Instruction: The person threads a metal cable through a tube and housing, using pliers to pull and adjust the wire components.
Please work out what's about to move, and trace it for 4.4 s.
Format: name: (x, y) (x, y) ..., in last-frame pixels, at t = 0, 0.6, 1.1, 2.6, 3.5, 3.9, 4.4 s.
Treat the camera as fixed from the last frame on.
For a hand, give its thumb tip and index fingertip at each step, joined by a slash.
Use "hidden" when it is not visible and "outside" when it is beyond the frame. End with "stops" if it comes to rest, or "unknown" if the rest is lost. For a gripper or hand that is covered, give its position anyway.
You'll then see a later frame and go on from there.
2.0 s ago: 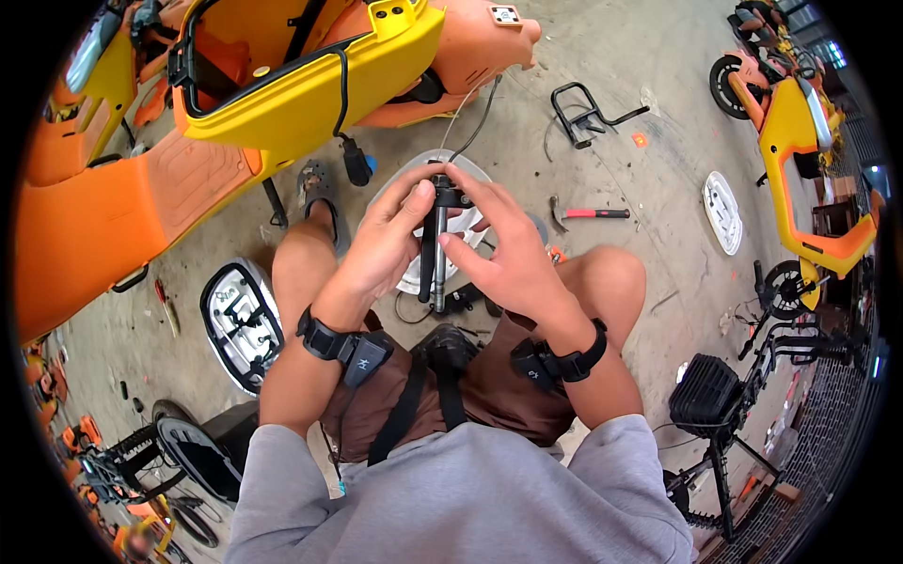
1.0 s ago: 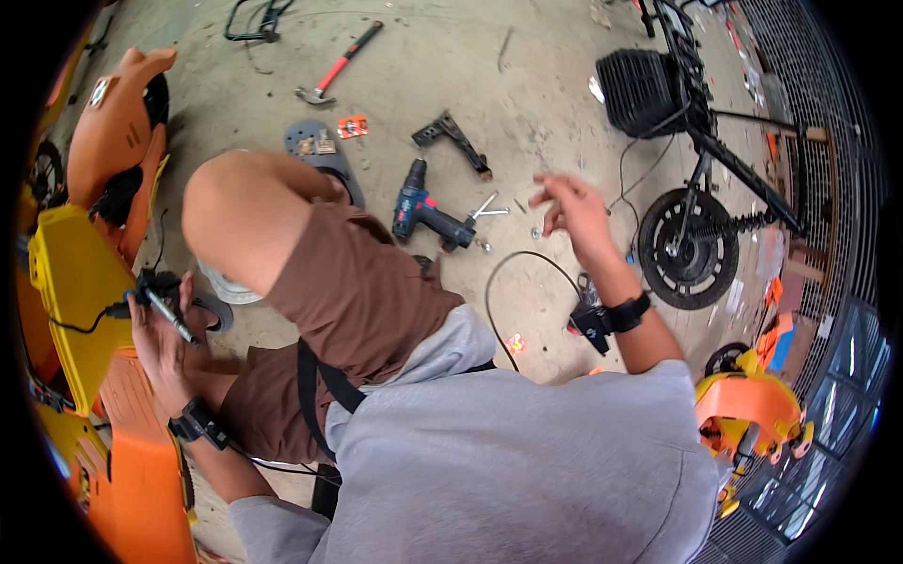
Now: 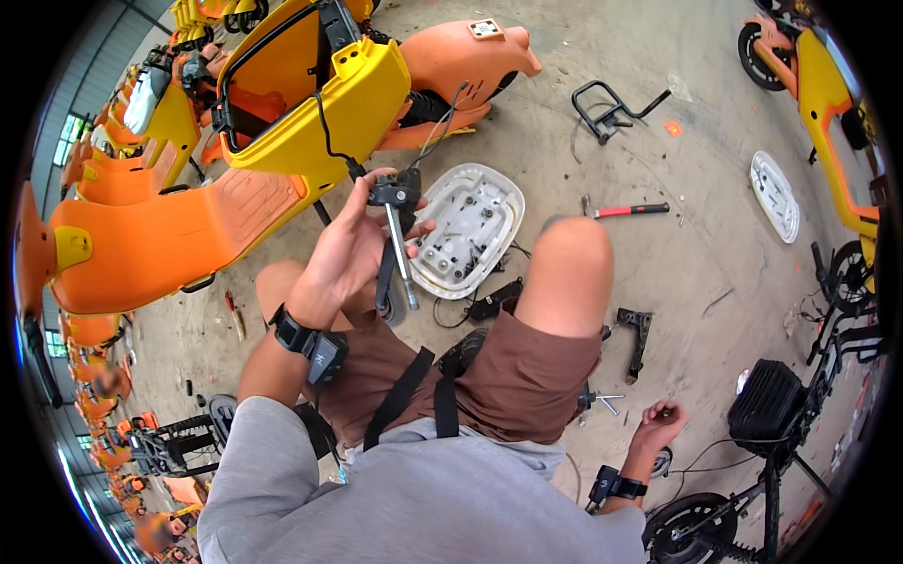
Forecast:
black brake lever with clamp and cable: (398, 197) (382, 196) (415, 197) (398, 210) (393, 208) (409, 222) (407, 224)
long silver threaded bolt: (401, 254) (397, 238) (435, 222) (422, 242) (402, 242) (419, 242) (425, 208)
silver flange nut: (665, 413) hidden hidden hidden hidden hidden (451, 218)
left hand: (355, 178)/(395, 168) (353, 194)/(388, 168) (418, 237)/(408, 179) (391, 222)/(391, 190) (383, 202)/(386, 182) (400, 210)/(409, 199) (387, 201)/(400, 203)
right hand: (683, 405)/(670, 407) (396, 269)/(421, 267) (434, 222)/(451, 266) (420, 266)/(436, 291) (407, 256)/(418, 297) (426, 241)/(436, 283) (468, 213)/(478, 190)

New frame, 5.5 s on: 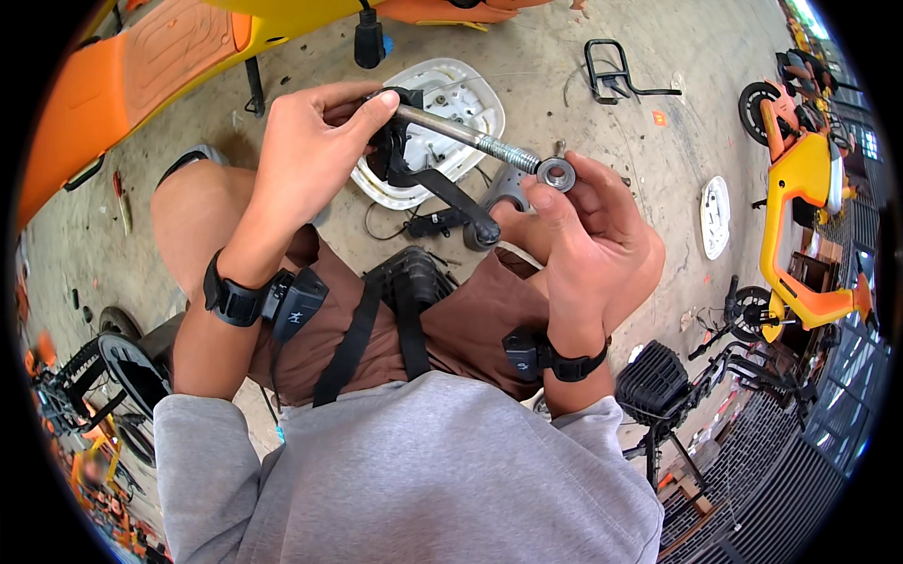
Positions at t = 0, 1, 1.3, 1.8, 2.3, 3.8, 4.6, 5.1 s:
black brake lever with clamp and cable: (395, 141) (377, 112) (387, 116) (396, 102) (427, 128) (409, 146) (403, 134) (401, 135)
long silver threaded bolt: (459, 133) (451, 125) (472, 129) (472, 129) (484, 137) (470, 168) (464, 151) (462, 154)
silver flange nut: (556, 173) (536, 175) (565, 173) (563, 172) (589, 184) (556, 213) (561, 193) (555, 194)
left hand: (394, 98)/(383, 96) (380, 85)/(355, 65) (392, 102)/(369, 70) (400, 123)/(374, 68) (361, 107)/(381, 72) (335, 95)/(372, 103) (325, 81)/(366, 93) (326, 78)/(365, 93)
right hand: (531, 191)/(567, 148) (508, 181)/(551, 158) (540, 183)/(570, 155) (539, 181)/(563, 154) (559, 189)/(586, 157) (590, 175)/(532, 204) (589, 181)/(570, 139) (571, 187)/(556, 147)

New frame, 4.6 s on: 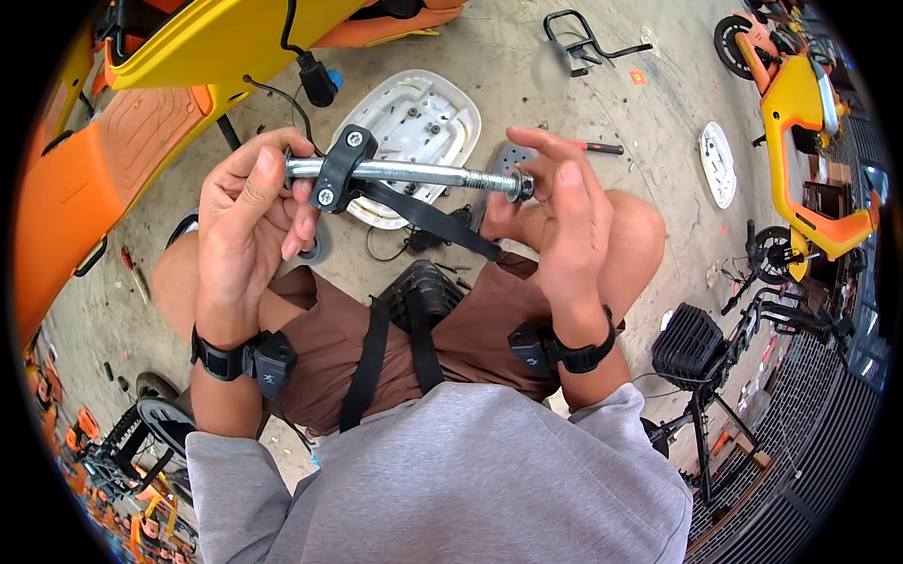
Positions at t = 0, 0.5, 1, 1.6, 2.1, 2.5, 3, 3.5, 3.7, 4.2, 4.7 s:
black brake lever with clamp and cable: (347, 172) (346, 173) (349, 171) (348, 172) (349, 178) (347, 170) (353, 178) (369, 193) (357, 179) (337, 209) (329, 219)
long silver threaded bolt: (409, 172) (409, 175) (408, 171) (408, 171) (406, 181) (407, 169) (411, 177) (422, 189) (414, 180) (390, 210) (386, 211)
silver flange nut: (522, 186) (515, 190) (512, 186) (510, 184) (509, 198) (510, 179) (512, 190) (521, 190) (512, 194) (497, 210) (481, 200)
left hand: (260, 146)/(304, 143) (261, 143)/(305, 143) (264, 143)/(307, 143) (261, 145)/(306, 142) (265, 148)/(310, 147) (263, 144)/(306, 141) (272, 152)/(312, 147) (304, 193)/(327, 164) (295, 149)/(326, 152) (294, 153)/(309, 150) (287, 166)/(299, 153)
right hand: (547, 167)/(520, 128) (529, 179)/(506, 140) (530, 167)/(498, 148) (528, 167)/(494, 149) (527, 165)/(490, 150) (528, 165)/(491, 149) (530, 167)/(496, 149) (530, 161)/(493, 155) (523, 177)/(485, 165) (509, 209)/(471, 182) (502, 181)/(449, 184)

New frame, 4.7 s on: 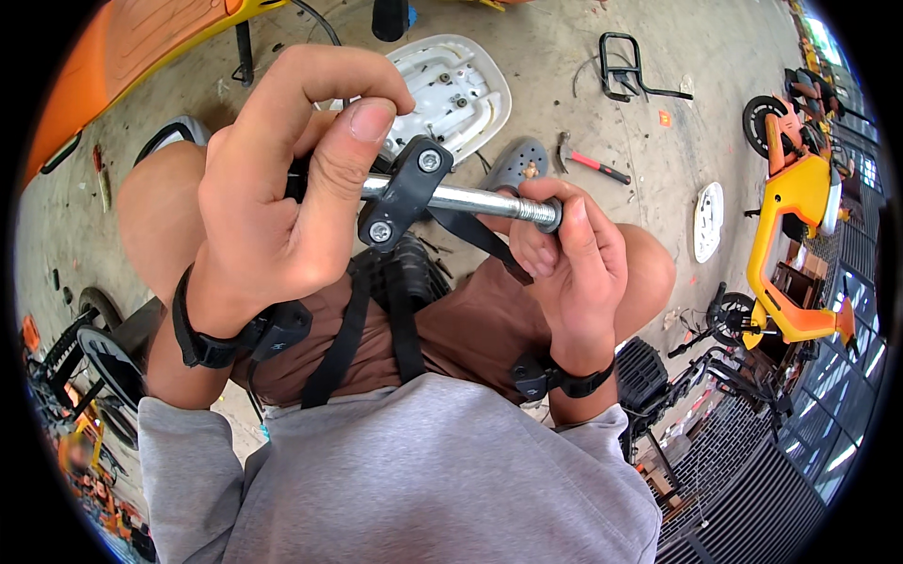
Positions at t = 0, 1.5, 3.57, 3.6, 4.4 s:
black brake lever with clamp and cable: (406, 193) (231, 26) outside outside (293, 60)
long silver threaded bolt: (463, 199) outside outside outside (279, 8)
silver flange nut: (550, 214) hidden outside outside outside
left hand: (375, 101)/(385, 88) outside outside outside (249, 40)/(245, 57)
right hand: (581, 204)/(518, 183) (520, 317)/(517, 314) (471, 311)/(488, 309) (471, 311)/(489, 308) (496, 301)/(519, 292)

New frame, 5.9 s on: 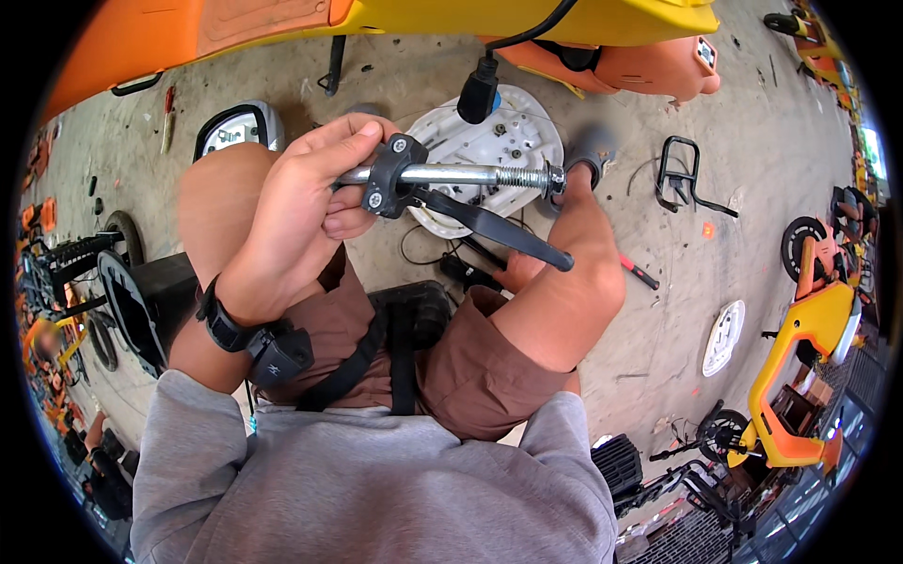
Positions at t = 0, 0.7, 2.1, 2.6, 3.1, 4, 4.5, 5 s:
black brake lever with clamp and cable: (399, 180) (430, 190) (368, 204) (374, 212) (380, 211) (387, 216) (384, 215) (381, 220)
long silver threaded bolt: (454, 173) (486, 184) (431, 212) (440, 222) (443, 224) (448, 230) (445, 231) (441, 237)
silver flange nut: (555, 180) (591, 202) (519, 239) (528, 257) (531, 259) (540, 270) (534, 271) (524, 279)
black-handled adjustable wrench: (487, 254) hidden (593, 356) (579, 330) (584, 336) (582, 328) (563, 334) (566, 345)
left hand: (371, 127)/(395, 144) (398, 132)/(419, 147) (348, 129)/(376, 155) (361, 135)/(383, 159) (364, 138)/(385, 162) (372, 145)/(391, 167) (370, 141)/(386, 170) (369, 143)/(385, 171)
right hand: (532, 209)/(542, 209) (598, 283)/(600, 286) (585, 379)/(608, 319) (592, 356)/(605, 290) (602, 351)/(628, 287) (591, 355)/(638, 288) (581, 363)/(631, 289) (574, 372)/(621, 292)

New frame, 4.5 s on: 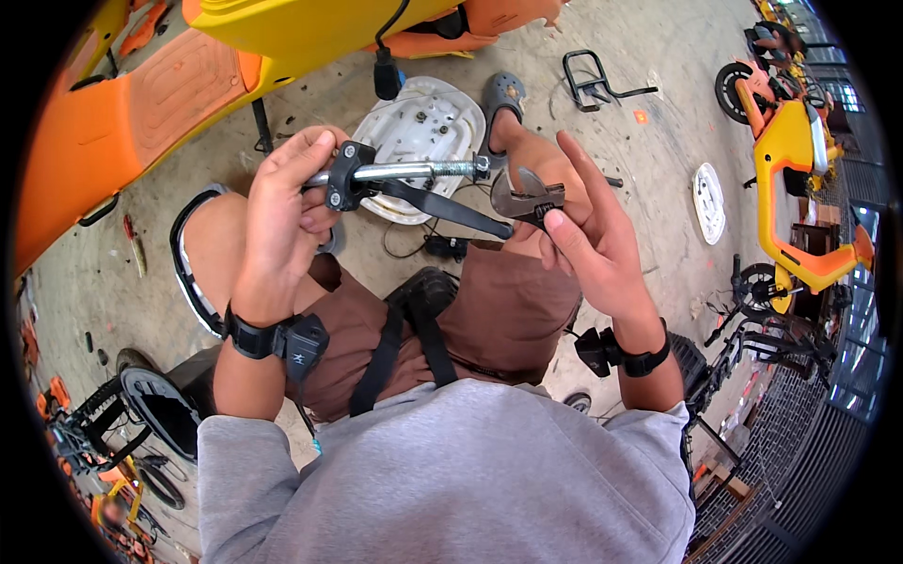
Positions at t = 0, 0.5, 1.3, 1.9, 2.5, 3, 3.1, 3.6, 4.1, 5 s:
black brake lever with clamp and cable: (354, 178) (354, 182) (344, 180) (359, 191) (358, 204) stops
long silver threaded bolt: (404, 169) (402, 175) (393, 172) (402, 194) (402, 211) (403, 216) (402, 213) (408, 212) stops
silver flange nut: (481, 166) (477, 176) (457, 165) (468, 201) (466, 227) (467, 233) (468, 228) (479, 227) stops
black-handled adjustable wrench: (531, 202) (536, 206) (623, 164) (524, 218) (505, 238) (505, 242) (506, 238) (514, 240) stops
left hand: (324, 130)/(343, 145) (324, 132)/(342, 146) (314, 136)/(329, 149) (338, 141)/(352, 152) (347, 147)/(355, 167) stops
right hand: (557, 215)/(561, 143) (554, 220)/(553, 147) (622, 178)/(592, 183) (550, 216)/(552, 252) (531, 232)/(520, 249) (532, 238)/(520, 242) (530, 235)/(526, 249) (528, 233)/(539, 255) (529, 239)/(539, 266) (527, 245)/(539, 265)

